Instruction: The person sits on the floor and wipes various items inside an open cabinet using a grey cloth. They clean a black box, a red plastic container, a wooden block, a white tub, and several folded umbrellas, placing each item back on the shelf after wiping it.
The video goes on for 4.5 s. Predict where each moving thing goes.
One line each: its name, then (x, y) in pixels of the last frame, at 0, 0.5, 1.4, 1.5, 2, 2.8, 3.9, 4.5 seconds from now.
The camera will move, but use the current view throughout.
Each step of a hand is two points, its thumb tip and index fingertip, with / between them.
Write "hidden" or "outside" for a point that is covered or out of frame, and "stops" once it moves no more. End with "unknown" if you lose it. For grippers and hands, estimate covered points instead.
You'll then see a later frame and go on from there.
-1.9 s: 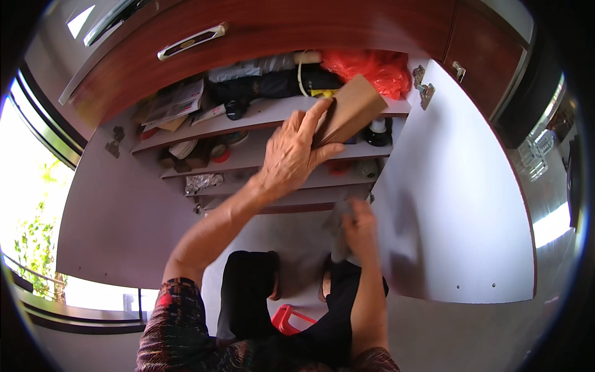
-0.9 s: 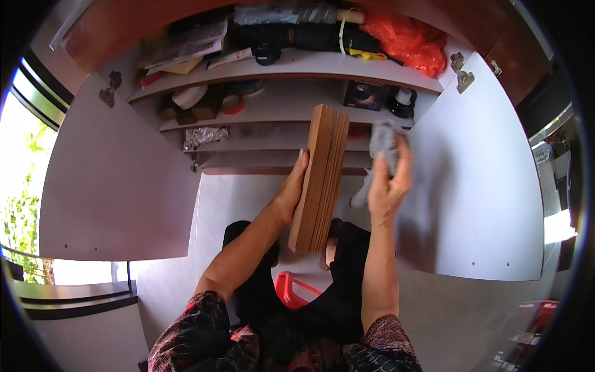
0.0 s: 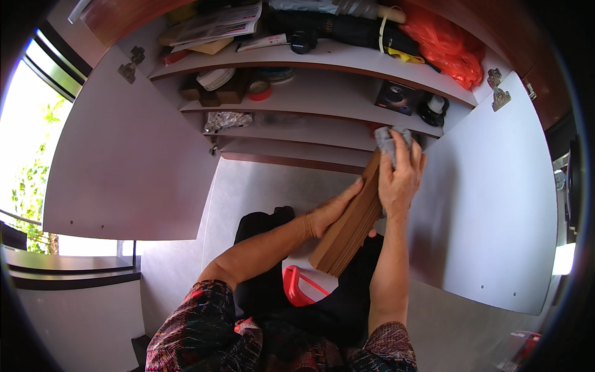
brown wooden block: (357, 214) (345, 218) (358, 205) (350, 203) (365, 197) (344, 217) (344, 213) (349, 198)
grey cloth: (392, 144) (389, 162) (418, 174) (375, 172) (407, 185) (357, 181) (363, 163) (408, 179)
left hand: (358, 175)/(377, 204) (359, 179)/(370, 200) (366, 223)/(351, 181) (360, 222)/(346, 180) (349, 218)/(351, 184) (360, 209)/(357, 192) (337, 176)/(358, 183) (349, 182)/(355, 175)
right hand: (388, 153)/(394, 133) (391, 177)/(391, 153) (416, 178)/(426, 156) (379, 191)/(373, 171) (410, 172)/(412, 156) (361, 199)/(359, 175) (356, 189)/(351, 169) (424, 165)/(429, 159)

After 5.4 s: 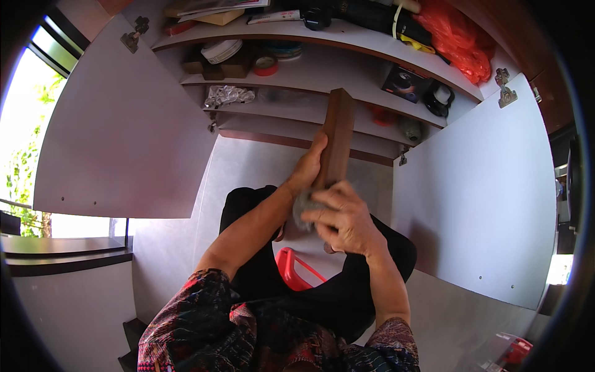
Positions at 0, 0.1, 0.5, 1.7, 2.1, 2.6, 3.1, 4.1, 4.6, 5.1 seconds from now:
brown wooden block: (332, 156) (337, 154) (348, 159) (338, 142) (358, 171) (341, 163) (347, 176) (349, 170) (321, 151) (349, 178)
grey cloth: (307, 209) (311, 244) (350, 156) (372, 211) (389, 143) (362, 215) (385, 132) (375, 135) (342, 180) (382, 161)
left hand: (322, 131)/(339, 147) (329, 134)/(342, 138) (330, 134)/(356, 144) (326, 123)/(343, 126) (349, 146)/(359, 153) (348, 152)/(339, 139) (345, 156)/(361, 177) (339, 144)/(355, 159) (311, 128)/(330, 140) (342, 146)/(358, 158)
right hand: (322, 223)/(306, 212) (330, 236)/(315, 227) (352, 178)/(346, 161) (375, 217)/(365, 194) (387, 151)/(393, 129) (370, 218)/(359, 201) (384, 137)/(394, 121) (371, 144)/(380, 124) (347, 196)/(337, 175) (398, 143)/(393, 130)

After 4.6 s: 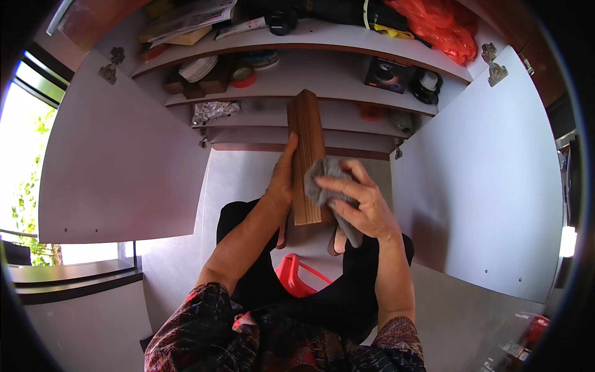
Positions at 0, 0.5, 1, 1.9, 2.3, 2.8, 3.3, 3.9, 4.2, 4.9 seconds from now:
brown wooden block: (308, 156) (338, 182) (312, 163) (332, 161) (324, 165) (316, 197) (311, 238) (303, 254) (293, 225) (282, 233)
grey cloth: (327, 186) (370, 160) (339, 190) (359, 169) (332, 150) (308, 196) (320, 230) (357, 201) (278, 264) (269, 286)
left hand: (293, 135)/(316, 144) (327, 150)/(347, 159) (300, 139)/(301, 135) (329, 151)/(344, 160) (316, 151)/(339, 163) (307, 195)/(326, 199) (323, 277)/(314, 210) (284, 259)/(322, 253) (263, 223)/(296, 227) (242, 228)/(300, 231)
right hand: (335, 202)/(320, 181) (384, 140)/(379, 127) (321, 189)/(328, 163) (359, 161)/(362, 141) (331, 170)/(334, 145) (313, 220)/(298, 198) (317, 250)/(315, 231) (340, 222)/(356, 194) (277, 283)/(267, 268) (274, 306)/(255, 293)

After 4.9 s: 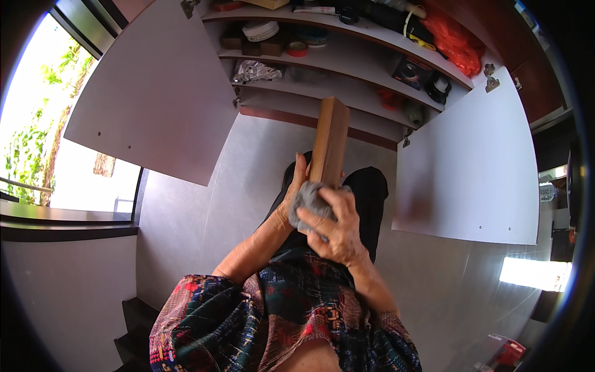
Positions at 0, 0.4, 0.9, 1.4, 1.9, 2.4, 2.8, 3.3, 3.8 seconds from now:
brown wooden block: (325, 166) (337, 185) (324, 179) (327, 191) (320, 193) (315, 181) (325, 190) (316, 191) (313, 194)
grey cloth: (312, 206) (355, 146) (332, 204) (350, 158) (339, 154) (315, 197) (351, 162) (318, 174) (320, 160)
left hand: (293, 154)/(338, 168) (340, 189)/(346, 176) (316, 172)/(329, 171) (319, 171)/(333, 177) (315, 172)/(321, 162) (300, 163)/(320, 160) (319, 177)/(328, 167) (295, 162)/(322, 163) (297, 164)/(316, 161)
right hand: (311, 230)/(300, 210) (348, 163)/(355, 143) (330, 223)/(325, 203) (344, 173)/(349, 155) (336, 167)/(338, 146) (312, 215)/(309, 193) (341, 176)/(352, 157) (313, 190)/(317, 167) (313, 179)/(314, 158)

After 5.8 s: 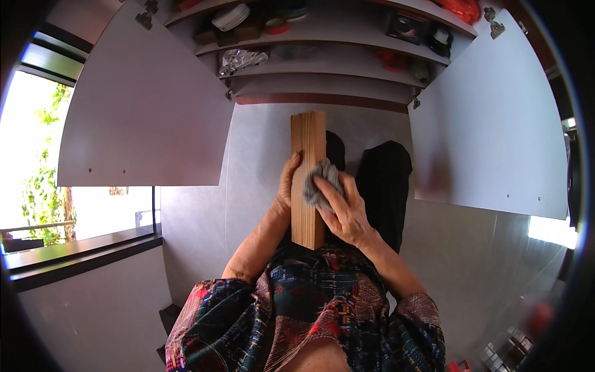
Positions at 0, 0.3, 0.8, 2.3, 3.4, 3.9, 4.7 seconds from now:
brown wooden block: (308, 179) (307, 181) (300, 171) (356, 173) (350, 173) (357, 172) (341, 176)
grey cloth: (323, 185) (328, 134) (321, 204) (419, 137) (373, 165) (383, 141) (352, 163)
left hand: (291, 154)/(320, 148) (294, 155)/(317, 152) (280, 147)/(307, 134) (351, 208)/(356, 156) (369, 189)/(350, 142) (374, 186)/(354, 146) (327, 146)/(348, 144)
right hand: (320, 207)/(318, 179) (326, 134)/(333, 112) (318, 225)/(311, 199) (421, 164)/(411, 135) (374, 182)/(365, 161) (381, 160)/(374, 139) (349, 186)/(349, 164)

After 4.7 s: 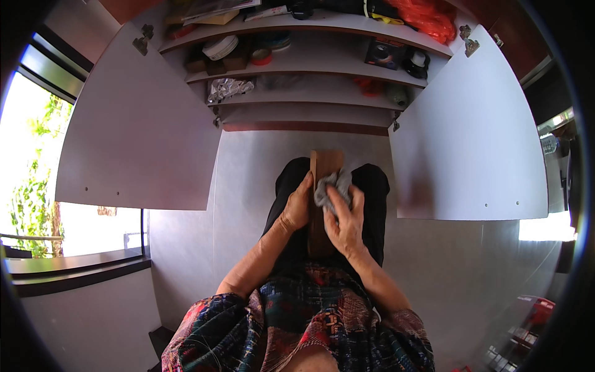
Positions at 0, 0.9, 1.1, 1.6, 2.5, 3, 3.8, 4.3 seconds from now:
brown wooden block: (324, 200) (318, 197) (319, 196) (291, 169) (288, 161) (285, 159) (267, 136) (200, 92)
grey cloth: (333, 188) (319, 200) (320, 211) (305, 191) (319, 200) (351, 171) (309, 194) (329, 185)
left hand: (309, 172)/(329, 170) (300, 170)/(328, 173) (299, 171)/(327, 174) (265, 151)/(292, 147) (278, 153)/(292, 153) (284, 156)/(295, 154) (278, 165)/(272, 155) (213, 111)/(202, 106)
right hand: (331, 209)/(330, 188) (310, 219)/(309, 203) (312, 224)/(311, 207) (300, 212)/(303, 184) (309, 218)/(319, 203) (342, 186)/(348, 168) (301, 180)/(304, 165) (331, 178)/(331, 168)

